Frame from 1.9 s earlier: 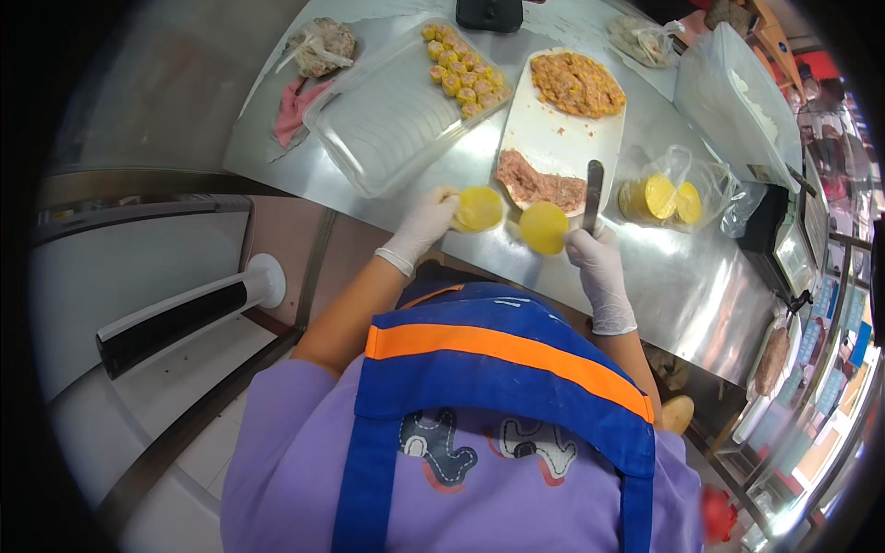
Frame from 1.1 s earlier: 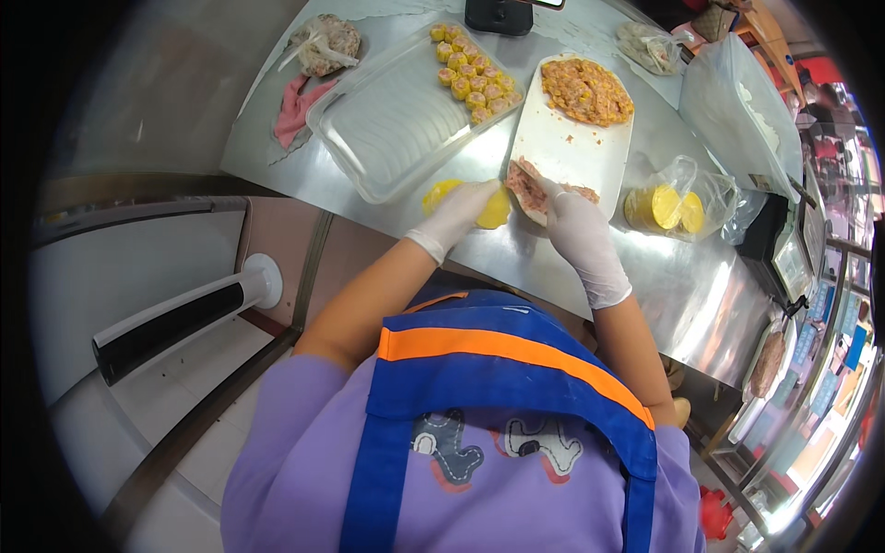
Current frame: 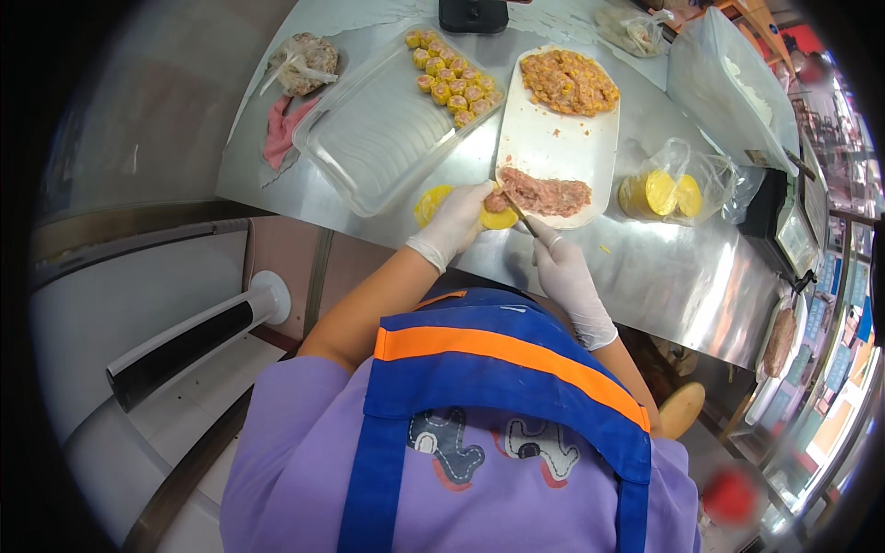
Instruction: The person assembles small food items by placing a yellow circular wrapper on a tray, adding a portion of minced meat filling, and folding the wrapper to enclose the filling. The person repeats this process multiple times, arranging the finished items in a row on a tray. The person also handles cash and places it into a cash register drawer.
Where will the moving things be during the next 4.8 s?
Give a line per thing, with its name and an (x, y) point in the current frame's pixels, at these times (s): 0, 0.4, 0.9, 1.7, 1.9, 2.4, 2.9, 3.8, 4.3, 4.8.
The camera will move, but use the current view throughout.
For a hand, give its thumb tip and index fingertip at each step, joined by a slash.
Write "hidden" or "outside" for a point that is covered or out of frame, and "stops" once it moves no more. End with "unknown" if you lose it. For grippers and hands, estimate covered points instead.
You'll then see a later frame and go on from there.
metal spreading knife: (523, 217) (538, 230) (542, 219) (563, 250) (571, 254) (582, 247) (575, 256) (526, 203) (528, 198) (524, 224)
yellow dumpling wrapper: (498, 207) (483, 200) (510, 193) (537, 235) (550, 246) (561, 252) (557, 251) (505, 200) (504, 196) (503, 212)
left hand: (489, 182)/(504, 186) (469, 174)/(496, 178) (497, 174)/(518, 169) (539, 255)/(554, 231) (547, 270)/(584, 239) (550, 272)/(575, 241) (561, 266)/(571, 251) (513, 210)/(506, 203) (514, 211)/(508, 206) (530, 231)/(517, 223)
right hand: (538, 243)/(528, 220) (563, 259)/(549, 237) (570, 256)/(557, 231) (598, 275)/(578, 256) (601, 278)/(591, 268) (619, 266)/(602, 257) (621, 275)/(607, 263) (548, 228)/(537, 210) (545, 223)/(538, 206) (552, 254)/(535, 230)

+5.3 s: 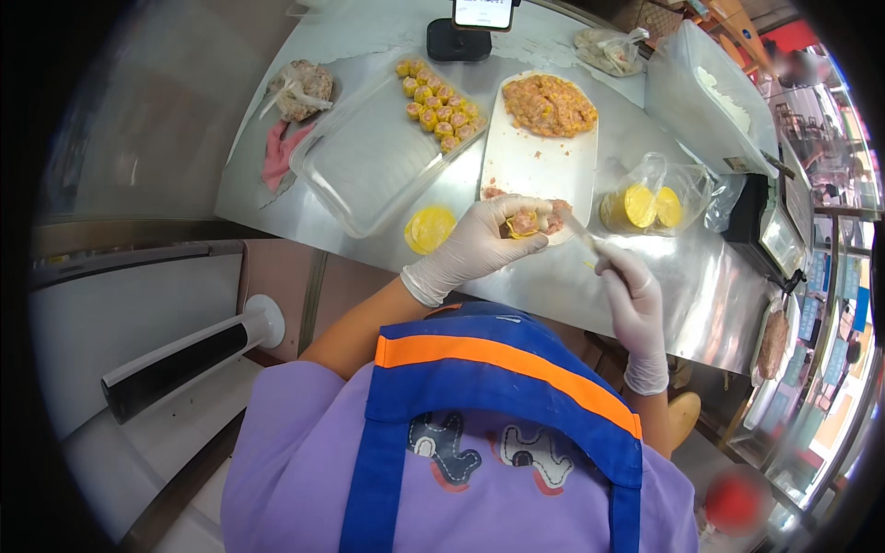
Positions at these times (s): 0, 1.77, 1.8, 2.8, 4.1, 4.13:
metal spreading knife: (582, 234) (535, 255) (539, 256) (562, 252) (511, 208) (510, 208)
yellow dumpling wrapper: (523, 223) (514, 249) (516, 250) (522, 238) (471, 186) (469, 186)
left hand: (544, 244)/(546, 208) (530, 275)/(527, 257) (529, 277)/(529, 255) (548, 271)/(539, 243) (501, 212)/(501, 199) (499, 213)/(499, 199)
right hand: (606, 273)/(598, 246) (574, 283)/(563, 260) (576, 283)/(565, 260) (590, 264)/(579, 241) (543, 233)/(525, 209) (542, 234)/(523, 210)

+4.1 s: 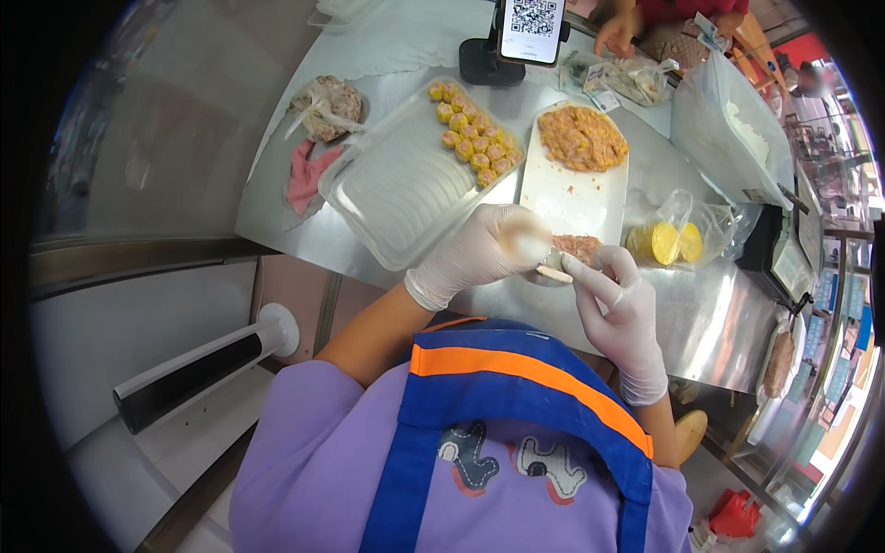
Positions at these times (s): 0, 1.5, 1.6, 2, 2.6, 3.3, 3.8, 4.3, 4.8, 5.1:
metal spreading knife: (556, 259) (516, 231) (551, 236) (568, 265) (580, 272) (582, 288) (576, 279) (556, 272) (544, 276) (543, 262)
yellow dumpling wrapper: (519, 236) (487, 216) (454, 191) (427, 125) (437, 130) (449, 137) stops
yellow dumpling wrapper: hidden hidden hidden hidden hidden hidden (485, 269) (519, 271) (503, 251) (509, 252)
left hand: (543, 260)/(543, 247) (516, 224)/(499, 218) (484, 198)/(472, 196) (436, 133)/(436, 117) (441, 138)/(443, 122) (455, 182)/(458, 164) (483, 265)/(482, 265) (513, 250)/(519, 252) (494, 227)/(508, 229) (502, 230)/(515, 232)
right hand: (583, 284)/(569, 263) (548, 263)/(538, 241) (576, 266)/(568, 244) (585, 293)/(581, 274) (595, 298)/(593, 281) (597, 311)/(595, 295) (594, 303)/(587, 287) (566, 295)/(559, 273) (564, 298)/(554, 281) (561, 275)/(550, 258)

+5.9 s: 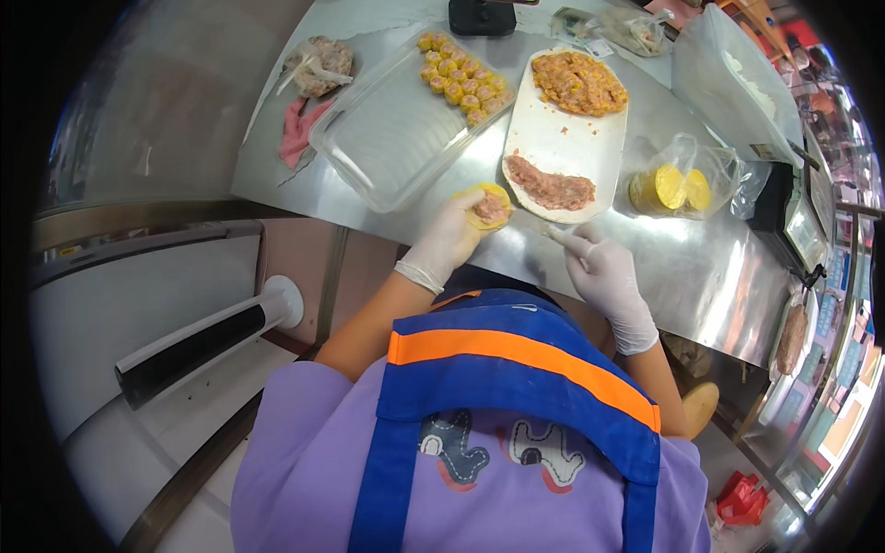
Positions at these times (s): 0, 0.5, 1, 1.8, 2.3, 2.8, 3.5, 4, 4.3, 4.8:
metal spreading knife: (550, 231) (575, 223) (572, 245) (610, 229) (607, 254) (603, 263) (596, 277) (614, 261) (682, 204) (640, 216)
yellow dumpling wrapper: (488, 207) (547, 212) (556, 239) (570, 225) (568, 254) (565, 280) (567, 280) (580, 269) (583, 206) (579, 202)
left hand: (481, 188)/(497, 186) (537, 204)/(550, 180) (554, 261)/(558, 234) (579, 256)/(607, 212) (573, 284)/(596, 262) (575, 302)/(582, 294) (563, 302)/(581, 280) (587, 286)/(590, 272) (604, 232)/(601, 237) (607, 221)/(600, 207)
right hand: (572, 250)/(557, 233) (603, 254)/(586, 232) (607, 272)/(597, 260) (667, 254)/(641, 235) (643, 289)/(627, 260) (629, 299)/(626, 295) (624, 285)/(623, 280) (654, 269)/(638, 262) (726, 231)/(707, 213) (679, 251)/(666, 232)

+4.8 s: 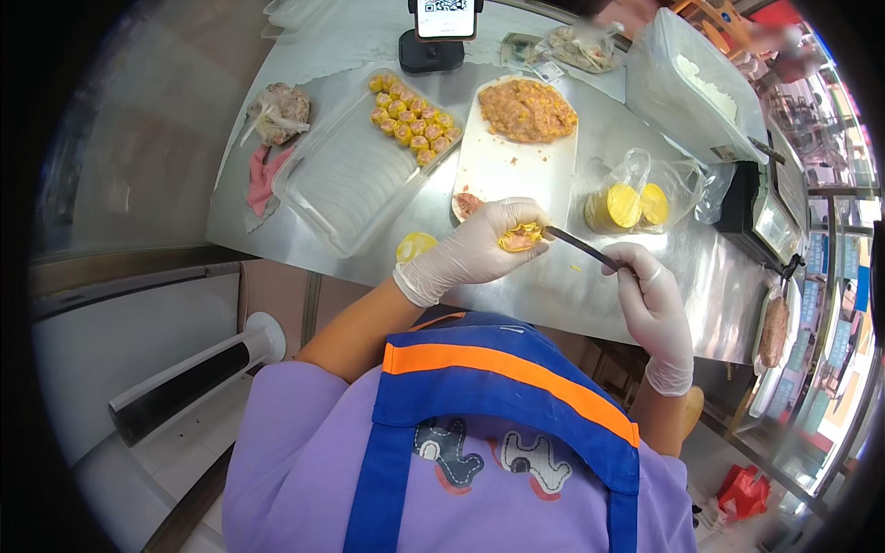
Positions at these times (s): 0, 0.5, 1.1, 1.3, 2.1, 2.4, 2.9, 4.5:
metal spreading knife: (582, 246) (546, 259) (549, 238) (526, 237) (518, 237) (528, 237) (488, 237) (519, 275)
yellow dumpling wrapper: (520, 238) (509, 249) (491, 221) (495, 223) (482, 227) (424, 224) (456, 240) (480, 257)
left hand: (550, 254)/(542, 241) (542, 282)/(532, 261) (517, 236)/(510, 225) (520, 229)/(506, 223) (518, 239)/(502, 237) (449, 234)/(440, 219) (462, 252)/(460, 242) (501, 299)/(498, 279)
right hand: (625, 276)/(609, 259) (587, 277)/(571, 259) (579, 271)/(569, 249) (559, 273)/(543, 249) (558, 266)/(534, 241) (552, 272)/(534, 244) (511, 257)/(494, 234) (574, 293)/(544, 275)

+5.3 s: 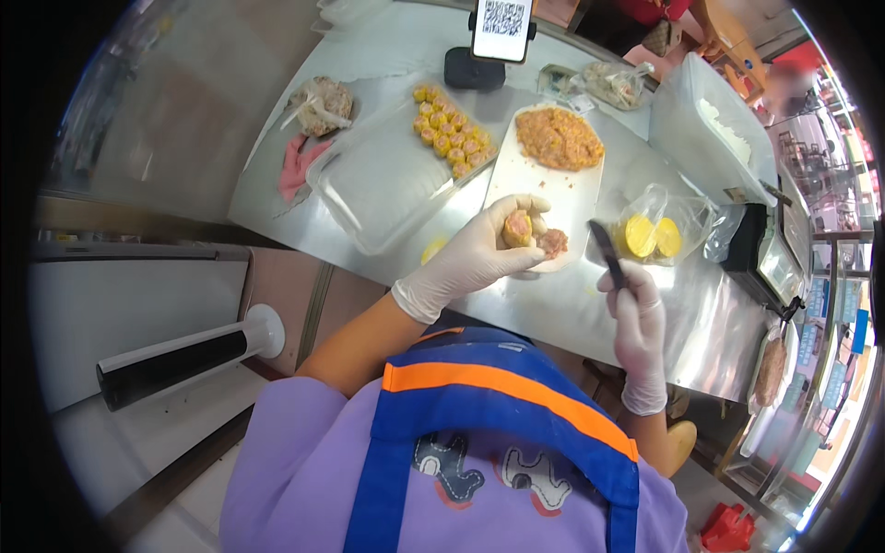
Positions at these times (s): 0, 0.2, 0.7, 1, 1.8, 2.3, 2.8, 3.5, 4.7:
metal spreading knife: (607, 253) (572, 261) (560, 262) (630, 250) (555, 246) (587, 233) (524, 240) (578, 286) (563, 266)
yellow dumpling wrapper: (517, 228) (522, 236) (520, 247) (521, 231) (506, 232) (501, 214) (497, 225) (402, 103) (402, 114)
left hand: (548, 252)/(546, 233) (553, 258)/(554, 242) (558, 278)/(539, 260) (542, 252)/(545, 214) (530, 249)/(519, 242) (532, 234)/(528, 205) (518, 229)/(506, 227) (410, 109)/(408, 102) (405, 110)/(397, 117)
right hand: (618, 296)/(608, 269) (601, 290)/(590, 263) (590, 287)/(579, 264) (625, 284)/(623, 259) (582, 279)/(572, 251) (597, 278)/(592, 249) (558, 274)/(547, 248) (590, 311)/(589, 295) (578, 288)/(575, 274)

